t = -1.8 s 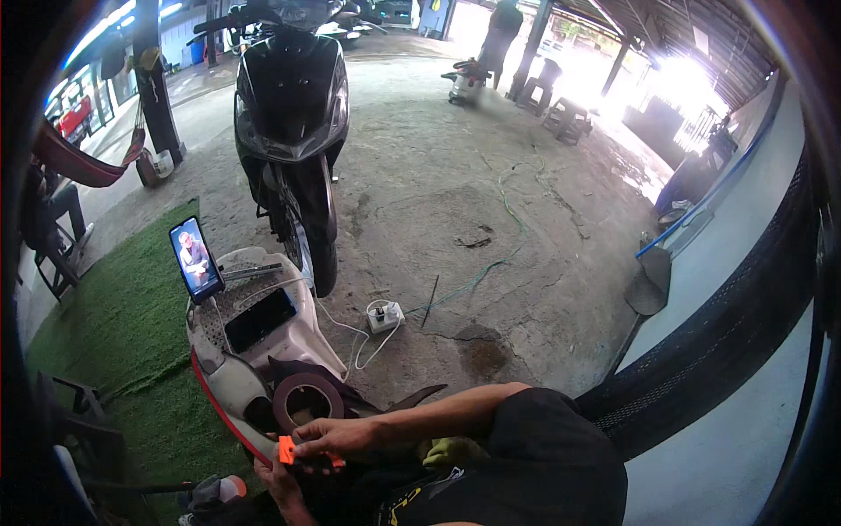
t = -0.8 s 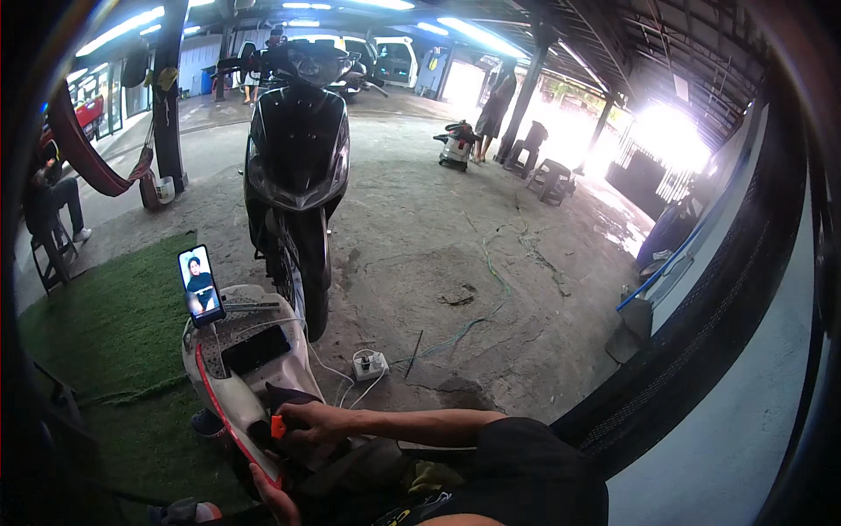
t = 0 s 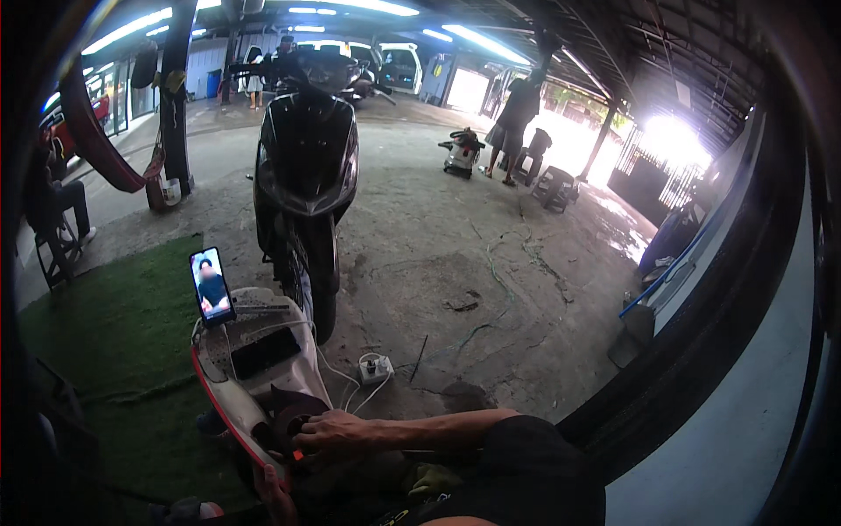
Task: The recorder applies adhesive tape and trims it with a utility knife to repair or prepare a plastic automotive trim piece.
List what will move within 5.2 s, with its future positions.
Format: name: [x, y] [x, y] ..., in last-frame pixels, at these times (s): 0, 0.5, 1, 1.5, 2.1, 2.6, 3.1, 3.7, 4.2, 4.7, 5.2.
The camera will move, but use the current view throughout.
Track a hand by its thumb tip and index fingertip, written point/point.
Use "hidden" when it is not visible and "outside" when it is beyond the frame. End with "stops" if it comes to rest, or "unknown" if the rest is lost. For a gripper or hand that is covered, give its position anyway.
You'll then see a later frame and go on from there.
gray plastic trim piece edged with red tape: [236, 405] [224, 415] [223, 427] [232, 437] [231, 437] [233, 431] [235, 416] [250, 404] [241, 407] [241, 412] [236, 425]
orange and black razor scraper: [304, 452] [315, 434] [318, 454] [307, 407] [303, 446] [296, 427] [400, 220] [632, 110] [646, 123] [327, 336] [305, 440]
left hand: [259, 466]/[256, 451] [261, 458]/[247, 435] [247, 463]/[246, 442] [238, 458]/[251, 440] [228, 456]/[250, 439] [223, 454]/[249, 433] [232, 459]/[251, 444] [240, 447]/[259, 438] [238, 444]/[253, 435] [233, 451]/[260, 436] [235, 463]/[248, 444]
right hand: [317, 461]/[298, 442] [319, 439]/[299, 426] [330, 451]/[298, 442] [302, 396]/[290, 407] [298, 465]/[285, 444] [291, 453]/[282, 434] [376, 234]/[384, 204] [649, 122]/[659, 100] [616, 105]/[634, 79] [314, 358]/[307, 330] [305, 448]/[294, 439]

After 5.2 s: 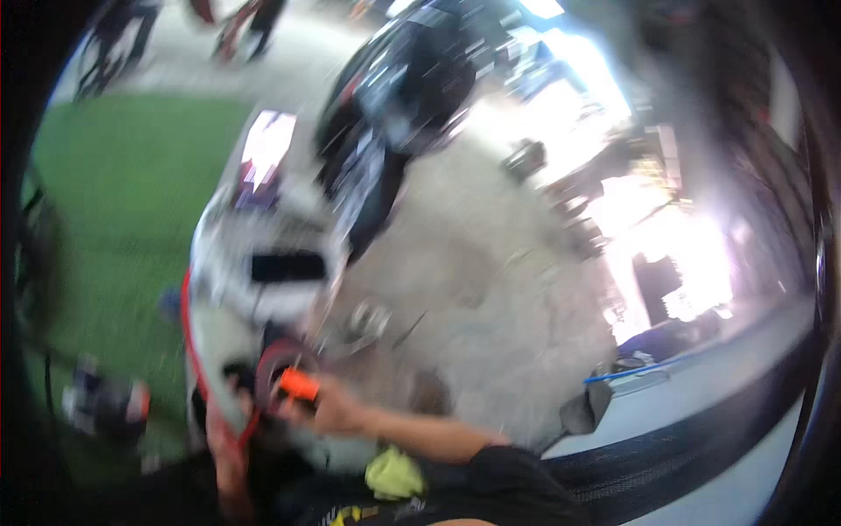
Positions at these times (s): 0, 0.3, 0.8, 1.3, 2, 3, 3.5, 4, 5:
gray plastic trim piece edged with red tape: [219, 347] [226, 335] [237, 338] [212, 327] [221, 395] [230, 404] stops
orange and black razor scraper: [297, 393] [300, 392] [301, 394] [293, 375] [269, 378] [274, 381] [273, 383] [273, 386] [276, 390]
left hand: [204, 393]/[226, 373] [215, 388]/[237, 375] [226, 388]/[249, 376] [194, 384]/[226, 361] [190, 383]/[227, 372] [186, 354]/[222, 350] [192, 350]/[218, 345] [187, 364]/[211, 353] [193, 354]/[220, 353]
right hand: [293, 401]/[285, 387] [287, 405]/[280, 389] [291, 406]/[287, 393] [286, 404]/[283, 381] [271, 394]/[269, 388] [278, 398]/[271, 389] [270, 400]/[258, 384] [269, 403]/[258, 382] [278, 411]/[262, 386]

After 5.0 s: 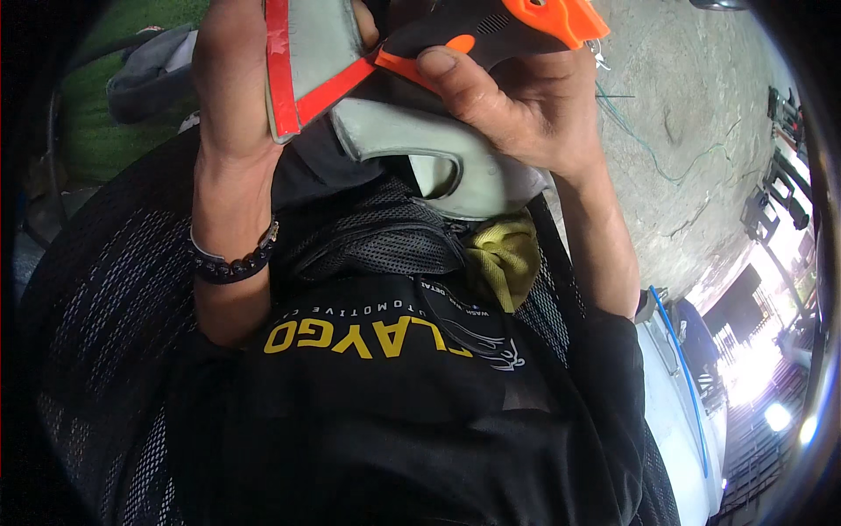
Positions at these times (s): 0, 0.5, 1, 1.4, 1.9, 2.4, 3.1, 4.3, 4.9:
gray plastic trim piece edged with red tape: [315, 37] outside outside outside outside outside outside hidden hidden
orange and black razor scraper: [484, 34] [451, 70] [449, 76] [466, 57] [428, 196] [344, 180] stops
roll of double-sided tape: [476, 31] [476, 31] [476, 31] [476, 31] [476, 31] [485, 30] [489, 20] [551, 55] [551, 55]
left hand: outside outside outside/[380, 1] outside/[390, 7] outside outside outside unknown
right hand: [439, 83]/[436, 13] [446, 91]/[441, 45] [435, 100]/[437, 78] [444, 109]/[437, 53] [451, 212]/[433, 180] [460, 86]/[469, 17] [399, 74]/[380, 11] [381, 151]/[364, 78] [541, 276]/[504, 255]

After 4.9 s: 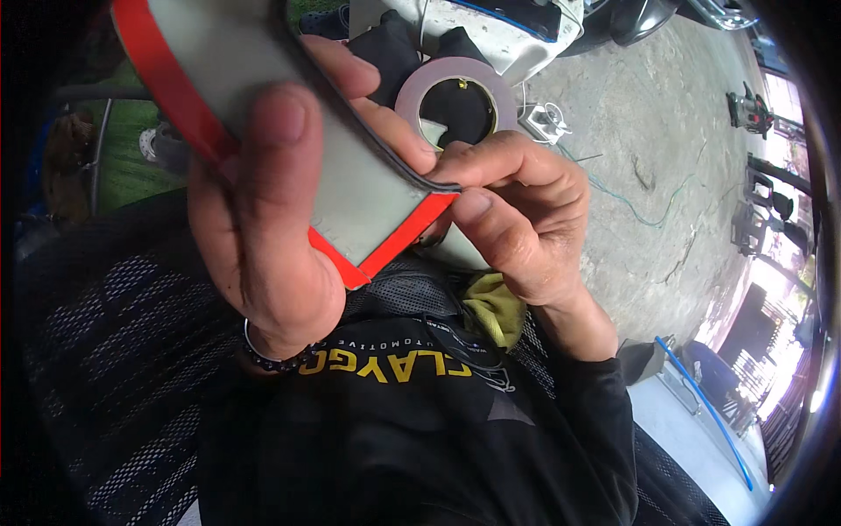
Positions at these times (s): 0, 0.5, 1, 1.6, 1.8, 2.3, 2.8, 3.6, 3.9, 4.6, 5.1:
gray plastic trim piece edged with red tape: [217, 37] [290, 36] [319, 40] [281, 15] outside [129, 21] hidden hidden hidden hidden hidden
orange and black razor scraper: [352, 229] [352, 229] [352, 229] [352, 229] [352, 229] [344, 234] [357, 222] [404, 83] outside [690, 72] [671, 169]
left hand: [249, 102]/[333, 63] [337, 111]/[403, 79] [340, 73]/[407, 75] [286, 13]/[358, 5] [270, 6]/outside [167, 22]/outside [138, 49]/[210, 2] [276, 38]/outside [429, 2]/outside outside outside
right hand: [457, 201]/[433, 188] [476, 214]/[459, 214] [462, 201]/[434, 191] [360, 187]/[368, 168] [342, 183]/[347, 173] [385, 225]/[385, 210] [385, 226]/[392, 217] [424, 110]/[425, 105] [536, 49]/[540, 40] [694, 81]/[634, 12] [560, 132]/[619, 85]

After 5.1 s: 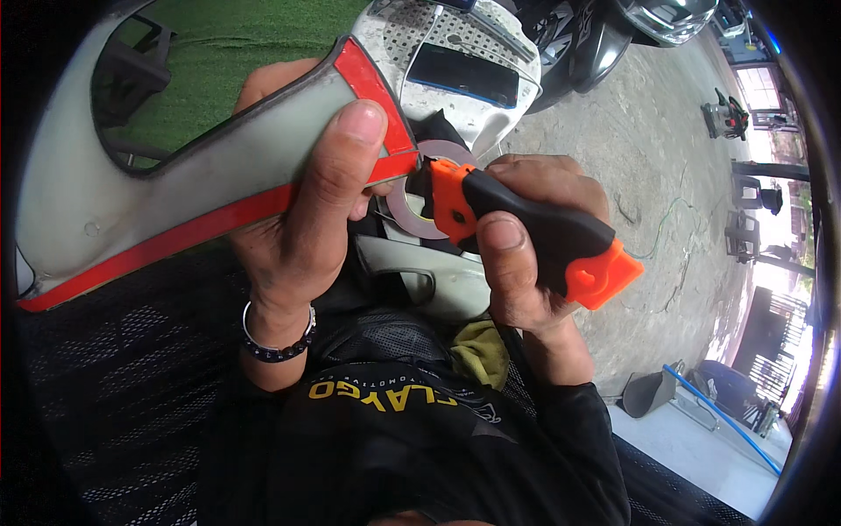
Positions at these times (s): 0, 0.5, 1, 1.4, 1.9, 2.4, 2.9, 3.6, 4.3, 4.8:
gray plastic trim piece edged with red tape: [121, 210] [126, 227] [135, 245] [151, 236] [72, 262] [111, 352] [100, 320] [103, 261] [127, 254] [159, 145]
orange and black razor scraper: [532, 230] [537, 233] [563, 237] [543, 249] [429, 267] [388, 315] stops
left hand: [360, 119]/[341, 85] [396, 137]/[376, 99] [426, 150]/[396, 107] [439, 154]/[418, 129] [327, 87]/[309, 86] [436, 170]/[400, 151] [412, 159]/[374, 156] [440, 209]/[412, 181] [453, 243]/[444, 217] [362, 121]/[356, 94]
right hand: [467, 218]/[506, 174] [473, 217]/[506, 175] [501, 221]/[526, 181] [492, 226]/[511, 195] [432, 291]/[427, 251] [474, 217]/[503, 189] [485, 231]/[508, 205] [458, 227]/[458, 232] [492, 209]/[479, 202] [425, 275]/[427, 261]

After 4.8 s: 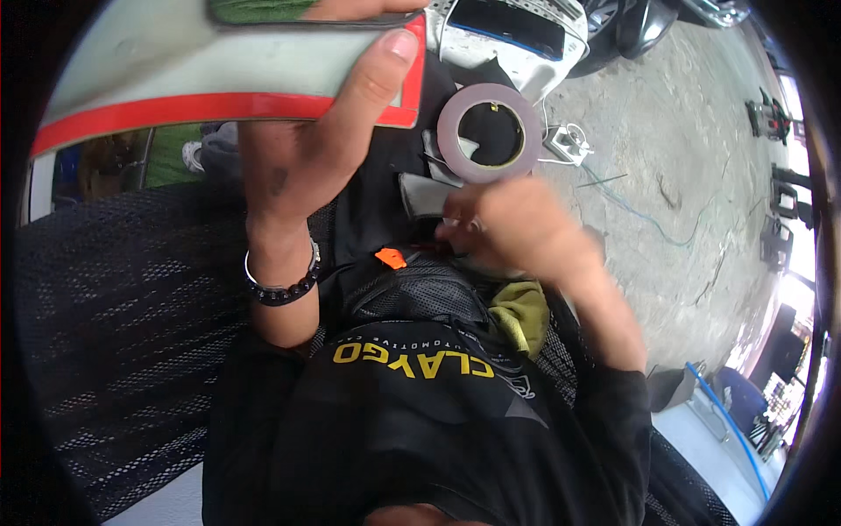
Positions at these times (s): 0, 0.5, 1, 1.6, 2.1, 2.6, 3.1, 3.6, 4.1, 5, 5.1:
gray plastic trim piece edged with red tape: [177, 63] [203, 52] [128, 52] [96, 54] [113, 39] [126, 42] [132, 44] hidden [131, 38] [124, 38] [132, 43]
orange and black razor scraper: [415, 255] [407, 255] [645, 70] hidden hidden hidden hidden [510, 133] [480, 110] [481, 66] [498, 18]
left hand: [394, 36]/[390, 17] [333, 28]/[401, 29] [277, 7]/[361, 11] outside outside outside outside [168, 4]/outside [185, 17]/outside [279, 6]/[368, 20] [294, 13]/[374, 25]
right hand: [460, 225]/[464, 210] [425, 249]/[418, 239] [630, 77]/[604, 50] [630, 9]/outside outside outside [615, 17]/[593, 6] [469, 172]/[496, 131] [460, 149]/[482, 99] [469, 128]/[470, 100] [476, 100]/[480, 58]

